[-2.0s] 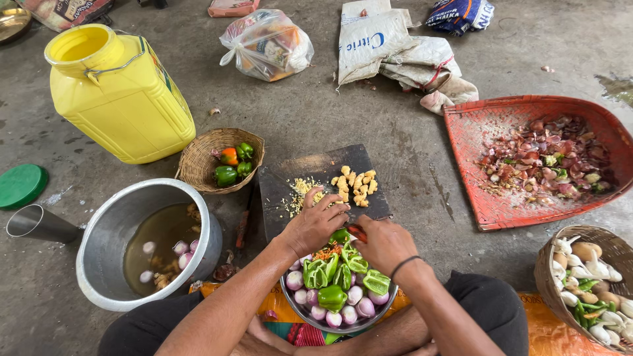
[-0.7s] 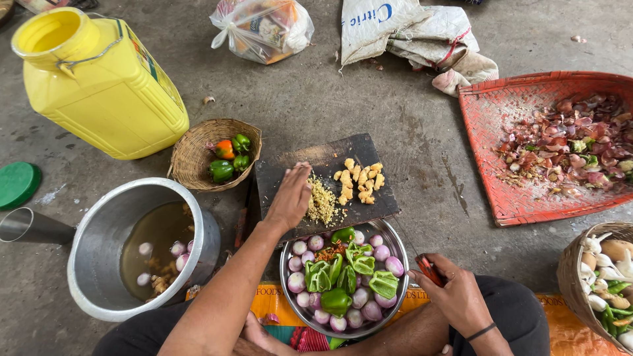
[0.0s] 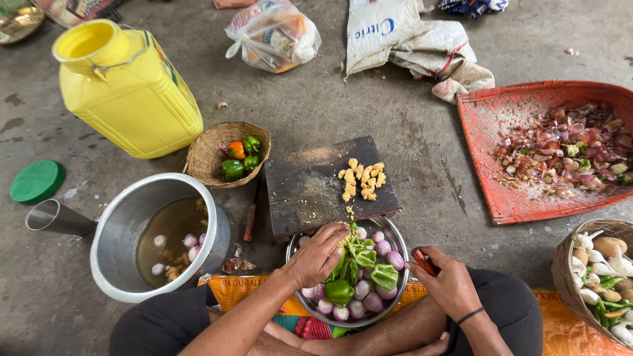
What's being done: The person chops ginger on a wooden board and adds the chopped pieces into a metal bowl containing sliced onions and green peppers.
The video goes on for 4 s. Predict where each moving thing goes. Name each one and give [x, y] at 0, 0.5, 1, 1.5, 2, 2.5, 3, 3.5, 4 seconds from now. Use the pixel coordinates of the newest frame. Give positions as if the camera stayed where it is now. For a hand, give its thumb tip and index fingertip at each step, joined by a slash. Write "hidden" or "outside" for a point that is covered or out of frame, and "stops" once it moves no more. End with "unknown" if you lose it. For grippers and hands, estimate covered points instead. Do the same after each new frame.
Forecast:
long knife with red handle: [422, 260] [308, 238] [340, 216] [344, 226] [354, 217] [365, 205] [363, 205] [364, 204] [384, 194]
cut green pepper piece: [321, 270] [321, 270] [321, 270] [324, 264] [326, 264] [314, 250] [312, 259] [307, 259] [307, 259]
left hand: [338, 253]/[346, 228] [289, 205]/[328, 200] [297, 215]/[321, 214] [324, 279]/[320, 252] [331, 281]/[323, 263] [321, 262]/[317, 244] [323, 271]/[315, 249] [355, 262]/[352, 240] [356, 192]/[344, 171]
right hand: [409, 265]/[420, 253] [338, 304]/[342, 309] [360, 271]/[371, 273] [369, 275]/[379, 269] [369, 270]/[380, 264] [375, 264]/[387, 265] [373, 262]/[386, 268] [374, 260]/[385, 264] [379, 249]/[387, 259]

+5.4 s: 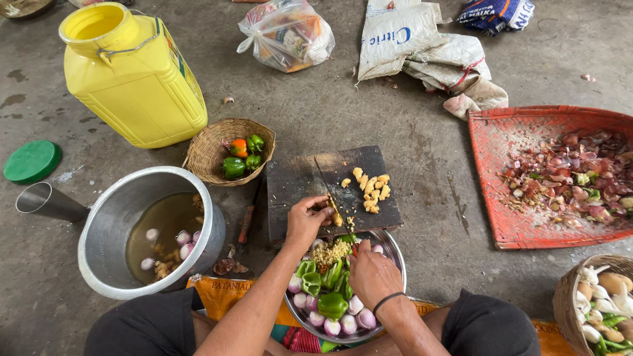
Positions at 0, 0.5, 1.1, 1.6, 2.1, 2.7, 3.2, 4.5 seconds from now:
right hand: [353, 257]/[365, 257] [349, 251]/[359, 249] [347, 248]/[358, 248] [349, 255]/[360, 253] [351, 254]/[357, 249] [350, 252]/[359, 249] [348, 250]/[355, 244] [346, 252]/[355, 243]

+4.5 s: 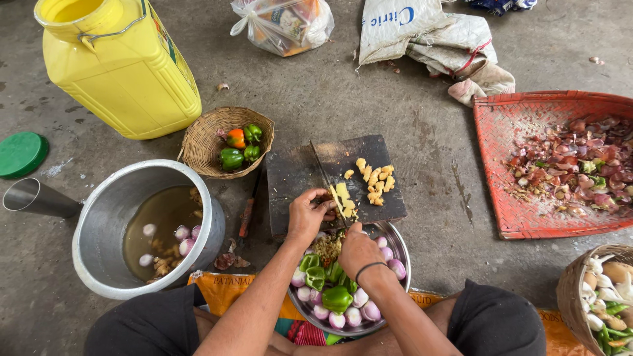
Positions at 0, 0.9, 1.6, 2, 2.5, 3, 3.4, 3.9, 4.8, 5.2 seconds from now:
right hand: [350, 248]/[358, 238] [349, 232]/[363, 229] [345, 229]/[358, 228] [347, 239]/[361, 236] [352, 254]/[366, 251] [352, 255]/[365, 253] [344, 248]/[358, 245] [349, 244]/[361, 241] [353, 252]/[367, 249] [350, 253]/[363, 250]

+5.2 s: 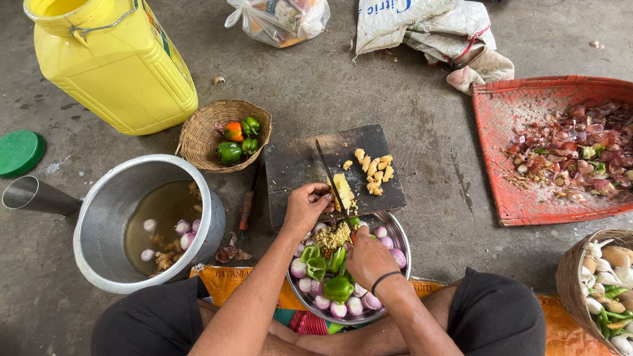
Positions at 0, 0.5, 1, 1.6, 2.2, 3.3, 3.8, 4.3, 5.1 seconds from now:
long knife with red handle: [335, 191] [332, 188] [337, 196] [337, 189] [369, 191] [361, 204] [353, 209] [351, 207] [342, 198]
right hand: [349, 245]/[362, 242] [342, 238]/[354, 234] [337, 240]/[346, 243] [347, 237]/[360, 235] [382, 247]/[395, 245] [382, 257]/[396, 252] [374, 257]/[386, 248] [372, 258]/[385, 249] [358, 251]/[369, 245]

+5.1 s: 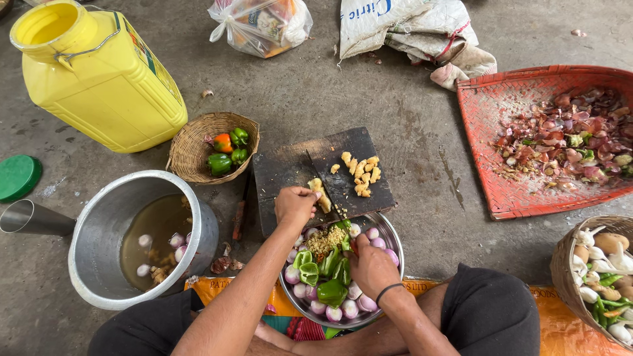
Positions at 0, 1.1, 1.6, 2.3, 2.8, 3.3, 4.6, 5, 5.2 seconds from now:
long knife with red handle: [331, 202] [330, 205] [327, 193] [324, 192] [321, 191] [318, 188] [310, 193] [310, 184] [309, 190]
left hand: [318, 195]/[315, 197] [311, 195]/[317, 189] [312, 195]/[317, 187] [311, 195]/[316, 186] [312, 193]/[315, 185] [309, 193]/[317, 188] [301, 195]/[304, 193] stops
right hand: [350, 253]/[361, 247] [350, 251]/[358, 247] [346, 242]/[357, 235] [346, 240]/[356, 237] [342, 240]/[351, 226] [340, 243]/[348, 236] [335, 243]/[342, 231] [331, 242]/[341, 232] [328, 238]/[337, 237]

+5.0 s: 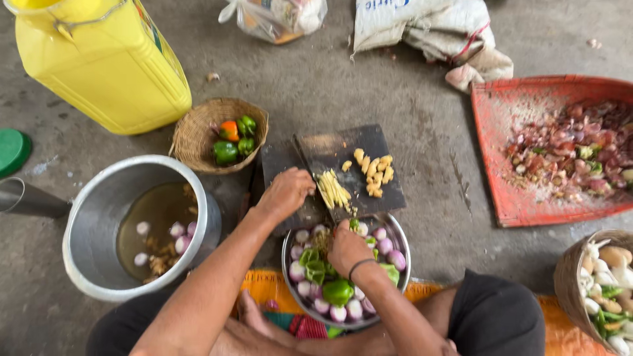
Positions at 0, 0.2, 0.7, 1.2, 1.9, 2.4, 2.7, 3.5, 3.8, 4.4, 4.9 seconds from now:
long knife with red handle: [316, 186] [315, 191] [313, 189] [316, 199] [384, 190] [378, 196] [370, 195] [310, 206] stops
large piece of ginger: [331, 189] [331, 189] [331, 189] [331, 189] [332, 204] [325, 196] stops
small piece of ginger: [346, 165] [346, 165] [346, 165] [346, 165] [346, 165] [346, 165] [343, 168] [303, 206] [303, 204] stops
left hand: [306, 195]/[310, 197] [304, 199]/[309, 197] [298, 196]/[299, 189] [297, 196]/[297, 190] [335, 219]/[348, 205] [340, 179]/[338, 171] [343, 171]/[340, 164] [301, 201]/[299, 202] stops
right hand: [336, 245]/[345, 236] [333, 241]/[342, 240] [329, 240]/[342, 234] [333, 244]/[344, 239] [382, 250]/[396, 256] [378, 252]/[394, 258] [375, 253]/[389, 259] [333, 260]/[338, 254] [333, 258]/[337, 251] stops

